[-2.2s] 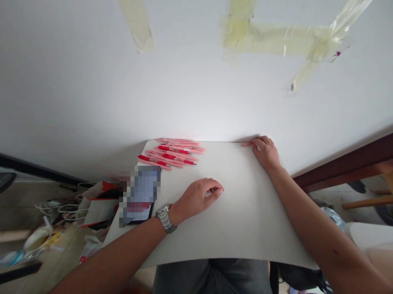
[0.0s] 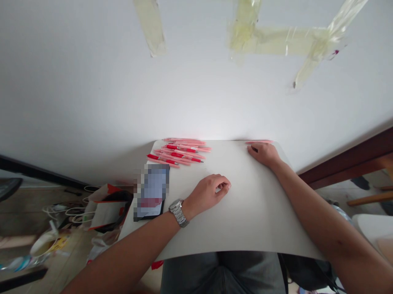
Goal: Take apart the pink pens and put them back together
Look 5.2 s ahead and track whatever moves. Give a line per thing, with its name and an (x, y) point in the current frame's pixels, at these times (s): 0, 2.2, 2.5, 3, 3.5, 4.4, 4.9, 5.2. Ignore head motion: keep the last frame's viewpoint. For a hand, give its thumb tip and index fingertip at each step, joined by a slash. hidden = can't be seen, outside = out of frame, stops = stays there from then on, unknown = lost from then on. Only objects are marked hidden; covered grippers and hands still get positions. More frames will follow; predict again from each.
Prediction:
left hand: (229, 187)/(231, 191) (151, 150)/(156, 155) (147, 149)/(153, 153) (143, 147)/(149, 151) (153, 151)/(155, 153) (216, 174)/(212, 178) (222, 178)/(217, 181) (220, 178)/(216, 182)
right hand: (249, 148)/(256, 154) (266, 152)/(279, 147) (266, 151)/(278, 146) (265, 151)/(277, 145) (264, 150)/(276, 146) (226, 149)/(225, 147) (202, 151)/(202, 148) (199, 150)/(201, 149)

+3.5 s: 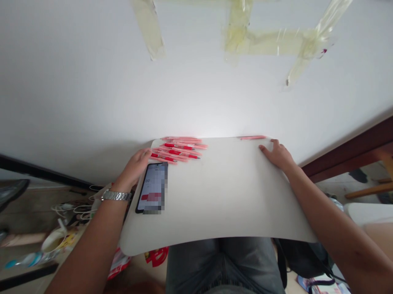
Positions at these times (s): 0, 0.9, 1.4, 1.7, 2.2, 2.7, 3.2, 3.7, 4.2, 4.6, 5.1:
pink pen upper barrel: (190, 145) (190, 145) (190, 145) (190, 145) (192, 138) (213, 145) (206, 153) (204, 155) (232, 157) (232, 155) (229, 157)
pink pen grip section: (202, 147) (202, 147) (200, 147) (200, 147) (205, 145) (224, 154) (221, 157) (222, 159) (215, 160) (217, 161) (218, 166)
left hand: (153, 149)/(154, 151) (213, 169)/(209, 173) (218, 173)/(214, 176) (217, 172)/(213, 177) (217, 171)/(213, 174) (215, 165)/(215, 160) (212, 158)/(210, 157) (212, 157)/(212, 157) (215, 161)/(214, 160) (217, 163)/(215, 163) (221, 167)/(220, 168)
right hand: (260, 145)/(272, 141) (222, 145)/(221, 143) (200, 148)/(200, 145) (197, 147)/(199, 146) (207, 146)/(208, 146) (226, 156)/(227, 156) (225, 159)/(224, 159) (224, 161)/(222, 161) (229, 160)/(228, 158) (231, 156)/(231, 157) (230, 153)/(231, 160)

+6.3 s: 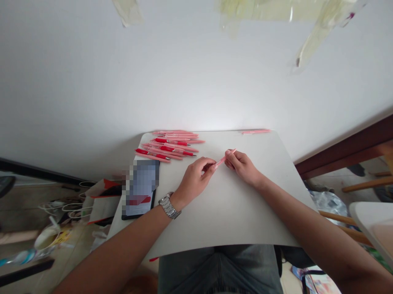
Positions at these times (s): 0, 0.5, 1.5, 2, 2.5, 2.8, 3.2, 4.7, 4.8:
right hand: (227, 151)/(232, 166) (230, 151)/(233, 164) (229, 150)/(236, 164) (229, 155)/(230, 162) (231, 154)/(231, 161) (229, 155)/(231, 160) (229, 158)/(226, 156) (229, 155)/(230, 160) (229, 156)/(229, 159)

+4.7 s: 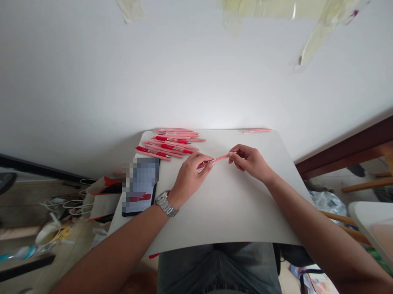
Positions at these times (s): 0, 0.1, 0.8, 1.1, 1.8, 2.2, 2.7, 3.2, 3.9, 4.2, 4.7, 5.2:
pink pen upper barrel: (227, 155) (227, 155) (227, 156) (228, 154) (231, 153) (232, 153) (233, 153) (236, 151) (237, 149) (240, 146) (242, 143) (233, 154)
pink pen grip section: (209, 163) (209, 163) (210, 163) (210, 164) (211, 164) (212, 165) (216, 166) (217, 169) (213, 170) (214, 170) (212, 168) (210, 167)
left hand: (214, 163)/(214, 162) (213, 163)/(214, 162) (214, 163)/(215, 163) (214, 163)/(215, 163) (213, 165)/(216, 164) (216, 166)/(218, 164) (222, 170)/(223, 164) (222, 171)/(225, 167) (221, 168)/(220, 170) (221, 169)/(220, 170) (219, 167)/(218, 168) (217, 165)/(215, 167)
right hand: (229, 153)/(230, 159) (229, 154)/(229, 157) (229, 154)/(229, 158) (230, 155)/(228, 153) (233, 154)/(231, 152) (233, 153)/(232, 153) (235, 153)/(231, 151) (236, 151)/(234, 150) (238, 148)/(235, 148) (241, 145)/(238, 144) (241, 142)/(237, 140) (231, 157)/(231, 153)

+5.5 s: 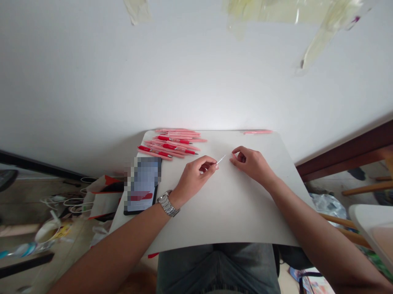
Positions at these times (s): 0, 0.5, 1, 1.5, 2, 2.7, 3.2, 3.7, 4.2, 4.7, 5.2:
right hand: (233, 159)/(233, 157) (232, 159)/(231, 155) (237, 150)/(237, 152) (230, 158)/(228, 155) (231, 157)/(230, 158) (234, 153)/(234, 155) (231, 159)/(230, 160) (229, 158)/(228, 159) (231, 159)/(229, 156) (236, 157)/(232, 153) (235, 158)/(232, 155)

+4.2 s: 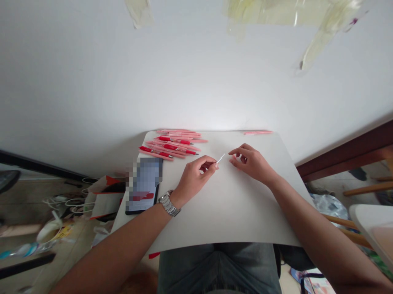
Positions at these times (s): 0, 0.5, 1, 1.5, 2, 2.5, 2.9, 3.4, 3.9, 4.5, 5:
white pen refill: (220, 159) (219, 160) (220, 159) (220, 159) (220, 159) (223, 163) (223, 162) (226, 159) (241, 149) (231, 162) (229, 163)
right hand: (231, 160)/(229, 156) (236, 158)/(232, 154) (236, 158)/(232, 155) (236, 157)/(232, 154) (233, 154)/(230, 154) (225, 163)/(224, 163) (225, 162)/(225, 163) (231, 155)/(231, 157) (247, 143)/(251, 147) (236, 150)/(238, 156) (232, 154)/(234, 158)

